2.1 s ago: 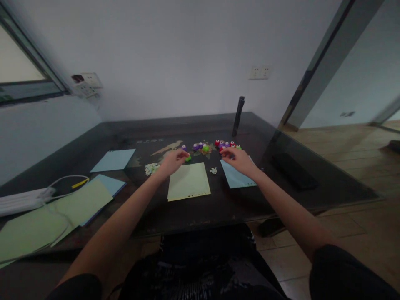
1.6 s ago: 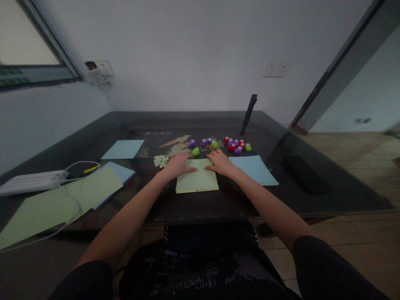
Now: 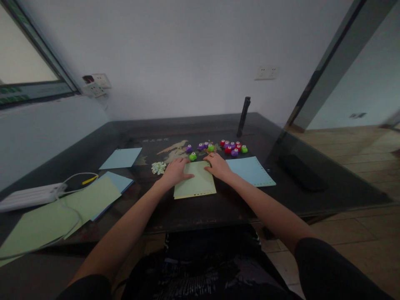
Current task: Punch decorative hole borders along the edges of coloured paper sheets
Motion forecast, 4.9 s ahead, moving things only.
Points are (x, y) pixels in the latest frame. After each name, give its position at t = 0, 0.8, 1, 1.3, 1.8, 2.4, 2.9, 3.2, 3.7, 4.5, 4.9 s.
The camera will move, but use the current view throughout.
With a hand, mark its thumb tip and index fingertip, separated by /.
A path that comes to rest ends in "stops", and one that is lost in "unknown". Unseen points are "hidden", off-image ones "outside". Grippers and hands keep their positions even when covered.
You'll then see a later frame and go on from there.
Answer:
light green punched paper sheet: (195, 180) (195, 180) (196, 180) (195, 179) (195, 178) (193, 166) (197, 151) (195, 148) stops
left hand: (193, 176)/(190, 164) (194, 176)/(190, 164) (193, 175)/(190, 163) (187, 166)/(188, 162) (185, 163)/(187, 162) (179, 152)/(178, 152) (190, 163)/(191, 164) (189, 161)/(190, 163) (189, 160)/(192, 160) (191, 164)/(191, 163) (191, 165)/(190, 163)
right hand: (205, 168)/(204, 160) (206, 165)/(204, 163) (205, 164)/(206, 163) (205, 163)/(206, 164) (205, 160)/(203, 161) (200, 164)/(201, 163) (208, 151)/(207, 150) (207, 152)/(206, 152) (206, 153)/(208, 154) stops

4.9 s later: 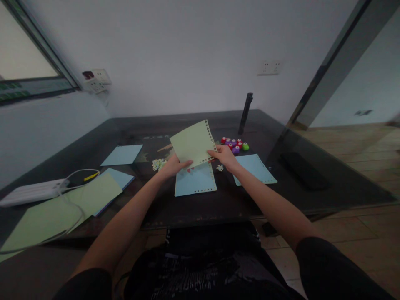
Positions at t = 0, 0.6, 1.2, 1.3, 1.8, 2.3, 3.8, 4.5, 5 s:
light green punched paper sheet: (194, 144) (194, 144) (175, 136) (173, 136) (168, 136) (169, 137) (178, 137) (194, 137) (197, 136)
purple craft punch: (207, 142) (207, 142) (207, 142) (207, 142) (207, 142) (207, 142) (207, 140) (216, 151) (216, 153)
left hand: (191, 162)/(191, 160) (189, 161)/(189, 160) (181, 151)/(182, 151) (180, 150)/(181, 150) (177, 148)/(179, 148) (179, 149)/(180, 148) (186, 153)/(187, 152) (206, 151)/(207, 153) (207, 153)/(206, 152)
right hand: (206, 151)/(206, 152) (213, 141)/(209, 152) (211, 148)/(209, 154) (211, 152)/(209, 156) (204, 153)/(204, 157) (193, 155)/(194, 150) (207, 143)/(208, 141) (216, 152)/(214, 146) (214, 156)/(215, 150)

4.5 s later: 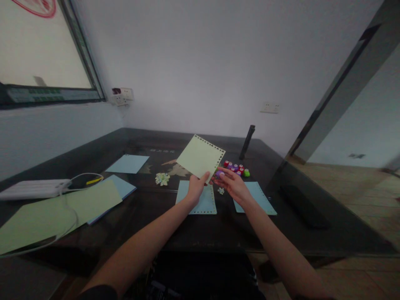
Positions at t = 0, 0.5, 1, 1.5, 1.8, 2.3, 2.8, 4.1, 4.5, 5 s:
light green punched paper sheet: (201, 157) (204, 157) (204, 157) (205, 156) (208, 160) stops
left hand: (210, 172)/(211, 174) (211, 174)/(210, 174) (211, 174)/(210, 174) (212, 175)/(211, 175) (215, 179)/(214, 173) stops
right hand: (220, 175)/(218, 169) (218, 178)/(219, 172) (218, 179)/(219, 172) (218, 179)/(220, 173) (218, 179)/(221, 175) (219, 179)/(220, 175) (219, 179)/(220, 176) (219, 179)/(222, 177) stops

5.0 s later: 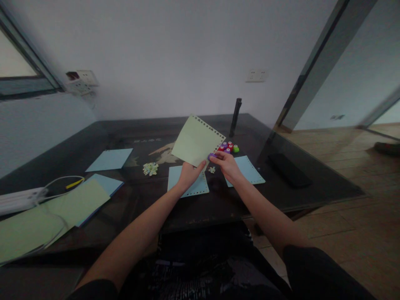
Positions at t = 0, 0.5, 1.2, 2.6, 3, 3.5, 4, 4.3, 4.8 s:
light green punched paper sheet: (197, 142) (200, 143) (191, 139) (192, 140) (192, 141) (193, 142) (199, 146) (204, 146) (209, 148)
purple craft punch: (211, 157) (211, 156) (214, 157) (214, 158) (223, 143) (238, 137) (234, 144) (232, 144) hidden
left hand: (205, 161)/(206, 156) (202, 160)/(204, 154) (198, 157)/(201, 159) (197, 157)/(198, 152) (197, 158)/(196, 151) (198, 160)/(198, 155) (200, 164)/(200, 161) (203, 164)/(201, 163) (204, 164)/(204, 163)
right hand: (209, 158)/(212, 154) (209, 159)/(210, 155) (212, 157)/(212, 157) (210, 163)/(209, 156) (219, 147)/(221, 143) (235, 140)/(236, 137) (234, 144)/(233, 143) (232, 144)/(232, 144) (225, 142)/(224, 146)

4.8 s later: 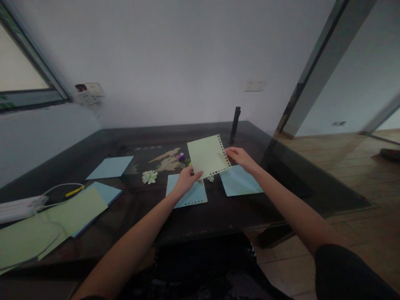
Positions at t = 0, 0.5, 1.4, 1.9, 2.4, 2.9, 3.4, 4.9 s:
light green punched paper sheet: (208, 157) (218, 161) (244, 175) (243, 179) (242, 180) (242, 180) (243, 180) (238, 180)
left hand: (203, 173)/(203, 171) (200, 167)/(198, 167) (224, 177)/(224, 173) (224, 181)/(224, 178) (224, 183)/(224, 178) (224, 183)/(225, 179) (239, 200)/(238, 192) (182, 174)/(184, 172)
right hand: (224, 151)/(223, 154) (230, 161)/(230, 160) (250, 172)/(249, 164) (250, 175)/(248, 170) (251, 176)/(249, 171) (251, 177)/(248, 172) (251, 177)/(248, 174) (212, 174)/(210, 172)

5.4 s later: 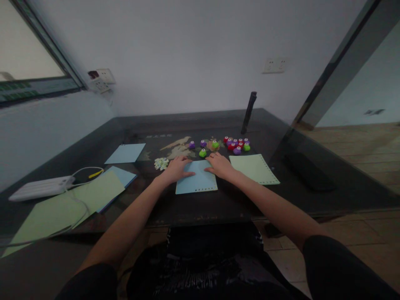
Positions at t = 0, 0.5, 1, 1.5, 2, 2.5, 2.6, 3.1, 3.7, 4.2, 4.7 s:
light blue punched paper sheet: (196, 178) (196, 178) (196, 175) (198, 167) (205, 152) (204, 148) (204, 148) (213, 142) (238, 134) (238, 133) (245, 128)
green craft punch: (203, 153) (203, 153) (203, 153) (203, 153) (203, 153) (203, 153) (203, 153) (203, 153) (203, 153) (201, 151) (203, 145)
left hand: (195, 173)/(193, 162) (194, 173)/(193, 161) (194, 173)/(191, 160) (188, 155)/(186, 148) (191, 158)/(193, 161) (190, 155)/(191, 157) (190, 155)/(192, 157) (189, 152)/(193, 155) (193, 150)/(195, 149) (206, 153)/(204, 151) (206, 146)/(206, 147)
right hand: (205, 169)/(206, 160) (206, 169)/(205, 159) (207, 167)/(208, 163) (210, 160)/(211, 161) (218, 147)/(217, 147) (212, 159)/(213, 158) (212, 159)/(212, 157) (219, 153)/(219, 150) (239, 147)/(240, 145) (239, 146)/(239, 144) (243, 141)/(243, 139)

